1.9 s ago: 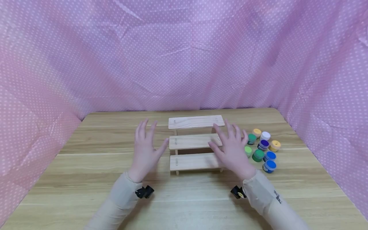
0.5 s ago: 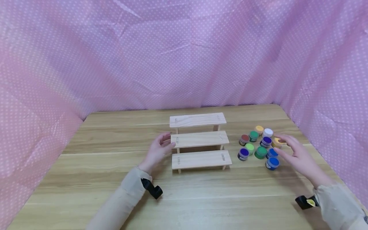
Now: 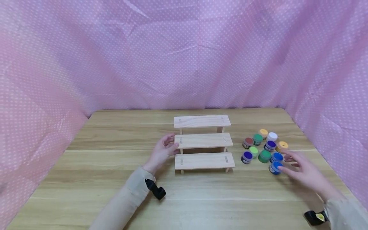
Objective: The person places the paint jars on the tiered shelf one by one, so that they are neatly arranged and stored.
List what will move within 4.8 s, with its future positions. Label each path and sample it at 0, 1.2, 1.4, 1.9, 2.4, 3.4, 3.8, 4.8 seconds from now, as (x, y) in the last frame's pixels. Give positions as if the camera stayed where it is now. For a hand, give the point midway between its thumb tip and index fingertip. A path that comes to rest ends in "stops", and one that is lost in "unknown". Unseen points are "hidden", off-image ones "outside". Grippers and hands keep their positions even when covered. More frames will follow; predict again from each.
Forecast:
blue-lidded paint jar: (276, 168) (276, 168) (277, 168) (280, 166) (282, 158) (242, 140) (220, 131) (191, 117)
right hand: (281, 159) (274, 168) (274, 169) (279, 166) (282, 156) (241, 138) (218, 129) (187, 115)

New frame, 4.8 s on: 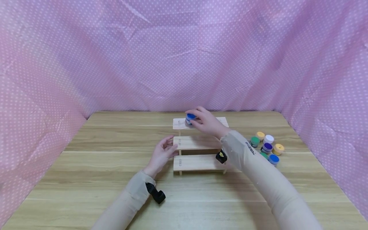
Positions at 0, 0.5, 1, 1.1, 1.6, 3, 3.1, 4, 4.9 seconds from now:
blue-lidded paint jar: (190, 119) (184, 120) stops

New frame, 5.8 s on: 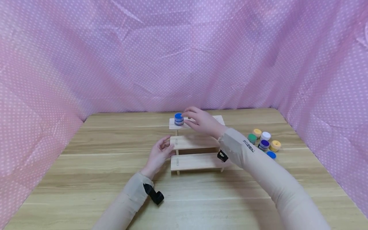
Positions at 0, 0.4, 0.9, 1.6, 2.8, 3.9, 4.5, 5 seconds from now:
right hand: (182, 119) (191, 123) (211, 129) (238, 131) (269, 145) (272, 151) (268, 154) (266, 155)

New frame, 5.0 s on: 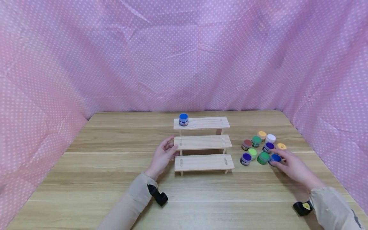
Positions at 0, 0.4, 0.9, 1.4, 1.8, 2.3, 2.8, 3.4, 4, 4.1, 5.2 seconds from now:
blue-lidded paint jar: (275, 160) (275, 160) (278, 158) (279, 149) (271, 143) (255, 137) (240, 134) (226, 130) (212, 126) (210, 125) (197, 119)
right hand: (271, 158) (271, 158) (276, 156) (279, 147) (271, 140) (254, 135) (238, 132) (224, 129) (210, 126) (208, 124) (195, 118)

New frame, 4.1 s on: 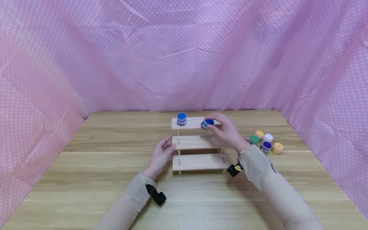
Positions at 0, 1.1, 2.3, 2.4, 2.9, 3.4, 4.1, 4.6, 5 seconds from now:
blue-lidded paint jar: (208, 124) (195, 118) stops
right hand: (205, 123) (193, 117) (190, 117) (190, 117) (189, 115) (191, 118) stops

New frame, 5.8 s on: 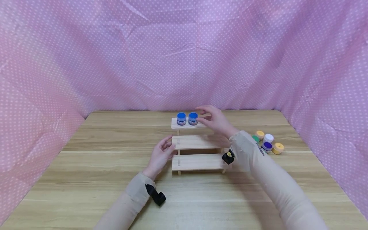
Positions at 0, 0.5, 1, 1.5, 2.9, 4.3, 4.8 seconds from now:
right hand: (195, 114) (207, 115) (220, 117) (238, 120) (260, 147) (257, 153) (257, 156)

